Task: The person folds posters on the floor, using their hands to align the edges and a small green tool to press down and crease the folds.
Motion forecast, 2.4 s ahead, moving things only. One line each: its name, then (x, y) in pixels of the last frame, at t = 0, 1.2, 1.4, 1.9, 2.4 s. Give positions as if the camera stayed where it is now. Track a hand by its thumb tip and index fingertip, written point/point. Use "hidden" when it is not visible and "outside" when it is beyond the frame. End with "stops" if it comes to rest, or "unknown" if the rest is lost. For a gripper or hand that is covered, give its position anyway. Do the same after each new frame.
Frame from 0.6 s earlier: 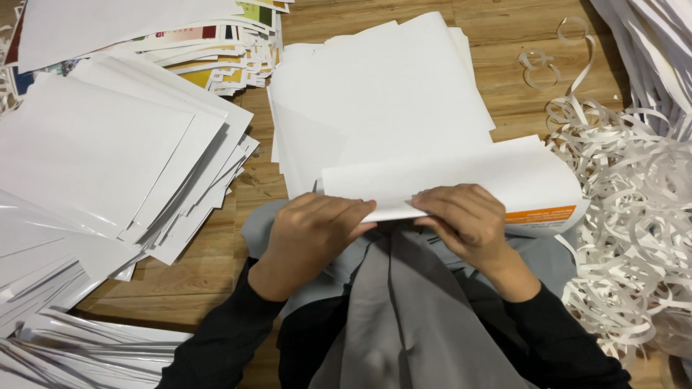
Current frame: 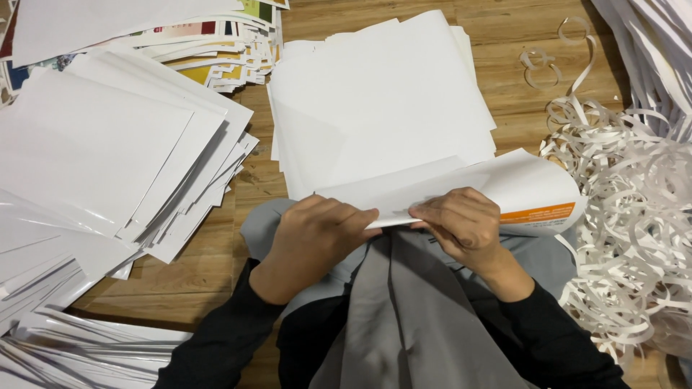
white poster with orange stripe: (443, 192) (435, 188) (422, 188) (410, 199) (391, 194)
left hand: (376, 228)/(374, 215) (398, 216)/(380, 218) (373, 203)/(361, 206) (336, 221)/(325, 221) (398, 215)/(390, 213)
right hand: (411, 217)/(411, 212) (399, 213)/(401, 209) (420, 207)/(423, 194) (418, 220)/(421, 198) (410, 217)/(411, 204)

